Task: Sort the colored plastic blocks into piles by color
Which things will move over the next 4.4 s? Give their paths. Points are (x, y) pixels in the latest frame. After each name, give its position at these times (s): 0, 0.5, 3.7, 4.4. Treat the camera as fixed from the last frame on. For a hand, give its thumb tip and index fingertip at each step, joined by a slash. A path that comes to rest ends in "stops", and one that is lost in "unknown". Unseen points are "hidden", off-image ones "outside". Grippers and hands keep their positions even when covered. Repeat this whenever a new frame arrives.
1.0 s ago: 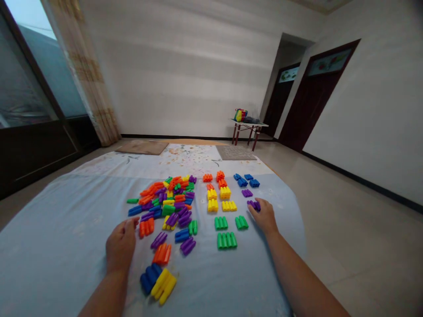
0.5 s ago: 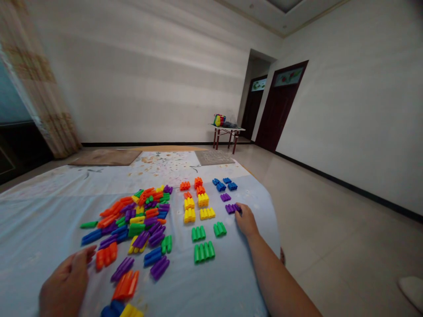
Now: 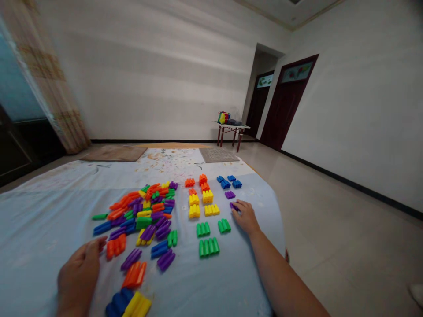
right hand: (235, 209)/(233, 203) (199, 225)/(193, 219) (227, 206)/(221, 199) (173, 272)/(156, 257)

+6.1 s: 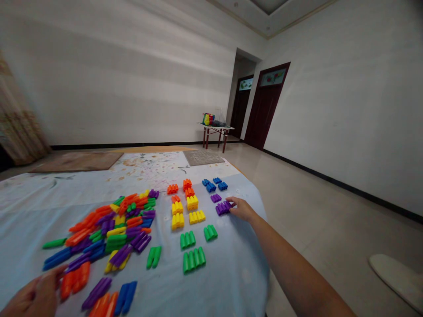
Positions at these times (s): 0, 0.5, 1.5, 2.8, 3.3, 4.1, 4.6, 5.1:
yellow plastic block: outside outside (122, 309) outside (120, 314) (187, 209) (189, 206) (190, 203)
orange plastic block: (104, 306) (104, 306) (127, 267) (126, 271) stops
wide blue plastic block: outside outside (105, 299) (102, 306) stops
right hand: (232, 210)/(225, 200) (232, 210)/(227, 199) outside/(99, 308) outside outside/(111, 299) (187, 215)/(183, 202) (179, 211)/(174, 202) (137, 269)/(129, 255)

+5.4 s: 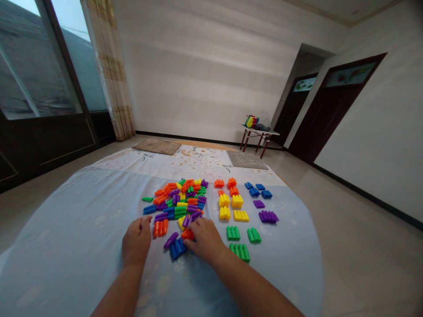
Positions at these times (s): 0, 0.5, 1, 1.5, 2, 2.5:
orange plastic block: (188, 234) (187, 241) (232, 185) (234, 189) stops
right hand: (185, 242)/(187, 229) (186, 252)/(182, 234) (236, 190)/(230, 181) (239, 190)/(231, 184) (219, 207)/(213, 201) (194, 260)/(191, 243)

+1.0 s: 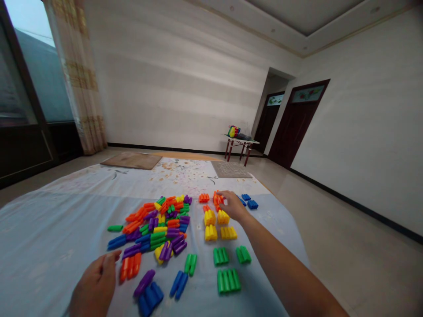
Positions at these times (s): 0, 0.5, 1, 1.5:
right hand: (222, 205)/(216, 195) (226, 204)/(218, 198) (205, 229)/(198, 222) (175, 307)/(172, 281)

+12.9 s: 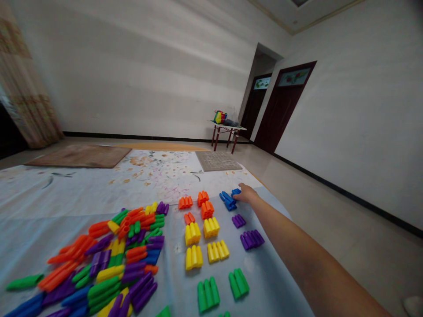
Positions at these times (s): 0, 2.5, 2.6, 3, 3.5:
right hand: (235, 197)/(239, 187) (246, 209)/(246, 203) (248, 204)/(249, 200) (254, 227)/(248, 222) (248, 263)/(241, 251)

